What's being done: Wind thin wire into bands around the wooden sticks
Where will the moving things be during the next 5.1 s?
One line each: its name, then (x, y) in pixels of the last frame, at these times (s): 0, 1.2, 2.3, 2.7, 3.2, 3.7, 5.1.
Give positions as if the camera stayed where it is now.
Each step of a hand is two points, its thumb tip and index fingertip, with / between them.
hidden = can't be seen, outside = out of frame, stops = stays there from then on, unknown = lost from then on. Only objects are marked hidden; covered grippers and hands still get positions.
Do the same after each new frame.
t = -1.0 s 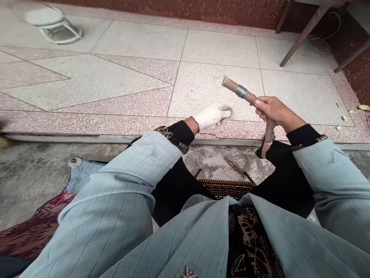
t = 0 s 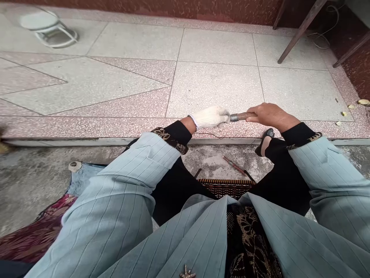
forked wooden stick with wire band: (246, 116) (245, 123) (244, 105) (245, 128) (249, 93) (240, 103) (233, 118)
thin metal wire: (230, 117) (229, 119) (231, 108) (230, 127) (231, 97) (223, 102) (215, 118)
left hand: (227, 120)/(227, 125) (225, 116)/(226, 120) (231, 115)/(229, 122) (225, 123)/(224, 126) (227, 107)/(228, 114) (214, 107)/(216, 114) (214, 115)/(214, 119)
right hand: (247, 120)/(248, 118) (250, 126)/(250, 131) (246, 107)/(251, 115) (247, 131)/(246, 132) (248, 94)/(250, 102) (243, 104)/(237, 113) (236, 122)/(232, 128)

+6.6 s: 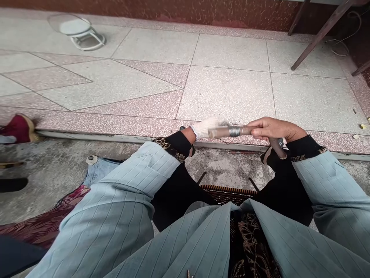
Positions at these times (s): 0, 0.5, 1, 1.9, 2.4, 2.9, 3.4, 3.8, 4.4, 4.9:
forked wooden stick with wire band: (246, 130) (246, 124) (248, 108) (248, 128) (253, 103) (248, 129) (250, 113) (253, 104) (249, 128) (250, 113)
thin metal wire: (230, 128) (232, 125) (234, 113) (233, 128) (237, 110) (233, 126) (235, 119) (236, 111) (233, 125) (235, 119)
left hand: (227, 128)/(227, 131) (230, 126)/(229, 132) (236, 122)/(234, 129) (229, 129)/(226, 134) (235, 121)/(234, 128) (229, 126)/(228, 129) (235, 126)/(232, 134) (235, 120)/(235, 129) (230, 126)/(229, 131) (234, 129)/(231, 135)
right hand: (251, 134)/(248, 137) (248, 128)/(250, 128) (249, 111)/(253, 119) (250, 132)/(252, 132) (254, 103)/(253, 114) (253, 133)/(250, 137) (249, 120)/(253, 121) (252, 105)/(254, 114) (253, 131)/(250, 136) (250, 118)/(253, 120)

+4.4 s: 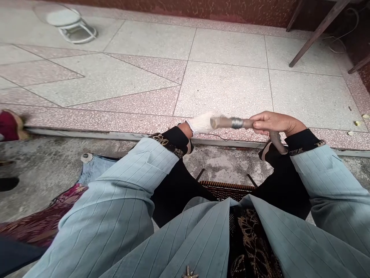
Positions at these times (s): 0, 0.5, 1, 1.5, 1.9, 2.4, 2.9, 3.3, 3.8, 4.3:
forked wooden stick with wire band: (247, 124) (248, 110) (251, 102) (247, 135) (247, 118) (255, 96) (250, 126) (247, 122) (254, 103) (251, 122)
thin metal wire: (232, 121) (233, 116) (235, 109) (232, 132) (233, 120) (238, 107) (235, 124) (232, 124) (237, 115) (234, 124)
left hand: (228, 122)/(227, 127) (233, 125)/(229, 131) (234, 121)/(231, 128) (229, 129)/(225, 133) (233, 125)/(230, 132) (236, 119)/(235, 127) (231, 121)/(232, 126) (230, 128)/(227, 132) (237, 131)/(235, 137) (230, 131)/(229, 134)
right hand: (252, 127)/(249, 132) (249, 115)/(252, 116) (251, 104)/(255, 113) (251, 138)/(248, 139) (247, 122)/(251, 121) (255, 98)/(254, 107) (254, 129)/(251, 134) (248, 126)/(251, 127) (253, 108)/(258, 114) (256, 125)/(259, 131)

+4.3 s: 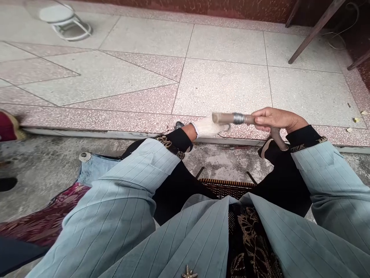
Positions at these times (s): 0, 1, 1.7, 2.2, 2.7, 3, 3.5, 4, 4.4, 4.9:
forked wooden stick with wire band: (249, 120) (252, 99) (246, 126) (247, 118) (250, 104) (251, 110) (247, 132) (246, 102) (251, 94) (257, 138)
thin metal wire: (233, 122) (235, 108) (231, 124) (233, 120) (236, 113) (235, 115) (233, 129) (233, 107) (236, 96) (241, 132)
left hand: (228, 129)/(228, 132) (233, 121)/(232, 128) (228, 124)/(228, 128) (232, 126)/(229, 131) (237, 125)/(235, 132) (233, 124)/(232, 129) (230, 129)/(227, 133) (236, 112)/(233, 121) (239, 103)/(236, 114) (241, 129)/(232, 132)
right hand: (254, 122)/(258, 129) (253, 101)/(251, 108) (252, 129)/(253, 134) (248, 122)/(251, 123) (252, 107)/(251, 115) (254, 111)/(254, 119) (250, 135)/(252, 136) (246, 106)/(250, 112) (256, 95)/(249, 105) (262, 142)/(258, 142)

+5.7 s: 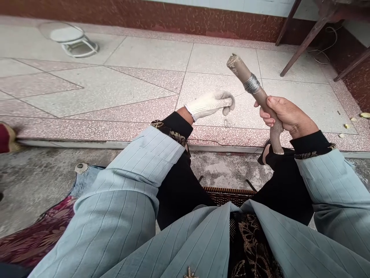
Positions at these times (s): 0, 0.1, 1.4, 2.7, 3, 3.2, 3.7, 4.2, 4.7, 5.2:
forked wooden stick with wire band: (261, 97) (260, 101) (262, 94) (266, 92) (258, 94) (255, 97) (253, 99) (257, 95) (255, 90) (253, 98)
thin metal wire: (238, 95) (238, 96) (240, 95) (239, 99) (241, 106) (242, 112) (237, 104) (233, 102) (240, 100) (242, 106)
left hand: (236, 103)/(233, 110) (233, 102)/(230, 108) (233, 117)/(240, 112) (224, 118)/(229, 115) unknown
right hand: (266, 97)/(258, 108) (265, 102)/(257, 112) (255, 101)/(259, 103) (254, 96)/(260, 99) (249, 99)/(255, 103) (247, 103)/(253, 106) (245, 108)/(252, 107) (247, 104)/(254, 102) (244, 101)/(251, 99) (242, 106)/(250, 104)

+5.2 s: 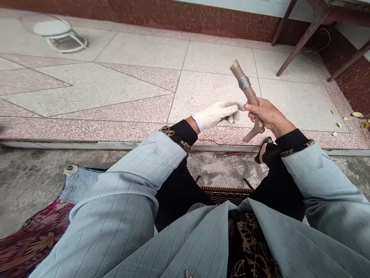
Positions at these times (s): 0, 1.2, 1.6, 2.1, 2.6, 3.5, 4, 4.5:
forked wooden stick with wire band: (251, 98) (250, 109) (249, 111) (254, 106) (256, 102) (252, 105) (255, 102) (256, 101)
thin metal wire: (240, 107) (236, 114) (239, 113) (240, 109) stops
left hand: (242, 108)/(246, 111) (236, 124)/(238, 126) (233, 123)/(240, 122) (228, 119)/(238, 114) (237, 119)/(239, 110) (236, 107)/(234, 114) (235, 105)/(235, 113) (235, 100)/(237, 108)
right hand: (241, 107)/(248, 104) (246, 115)/(250, 114) (238, 114)/(240, 114) (244, 108)/(249, 110) (246, 102)/(252, 108) (241, 109)/(246, 109) (243, 105)/(249, 105) (243, 106)/(250, 103)

